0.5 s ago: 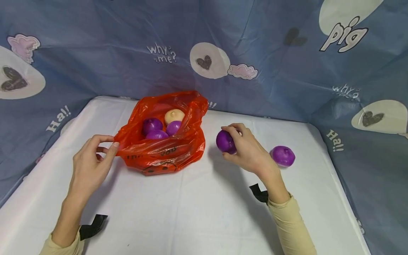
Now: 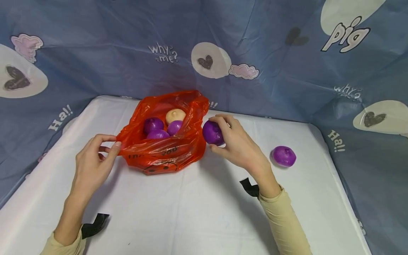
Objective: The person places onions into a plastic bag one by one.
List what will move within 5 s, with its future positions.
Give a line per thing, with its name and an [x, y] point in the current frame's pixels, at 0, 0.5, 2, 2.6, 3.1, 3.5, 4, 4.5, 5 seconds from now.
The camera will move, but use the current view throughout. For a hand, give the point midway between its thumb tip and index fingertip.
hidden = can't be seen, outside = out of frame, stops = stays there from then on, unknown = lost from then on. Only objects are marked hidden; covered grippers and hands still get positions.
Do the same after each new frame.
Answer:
dark purple onion: [214, 132] [185, 129] [163, 118] [181, 116] [195, 114] stops
right hand: [206, 133] [177, 129] [153, 118] [155, 121] [157, 121] [172, 122] [200, 125] [223, 130] [245, 137]

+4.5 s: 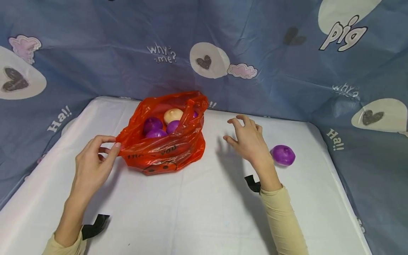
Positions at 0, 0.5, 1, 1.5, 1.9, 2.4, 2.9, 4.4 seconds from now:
purple onion: [283, 155] [283, 155] [276, 152] [271, 149] [262, 150] [264, 151] [253, 146] [178, 124]
right hand: [222, 130] [245, 137] [260, 144] [258, 147] [250, 150] [255, 153] [243, 146] [169, 126]

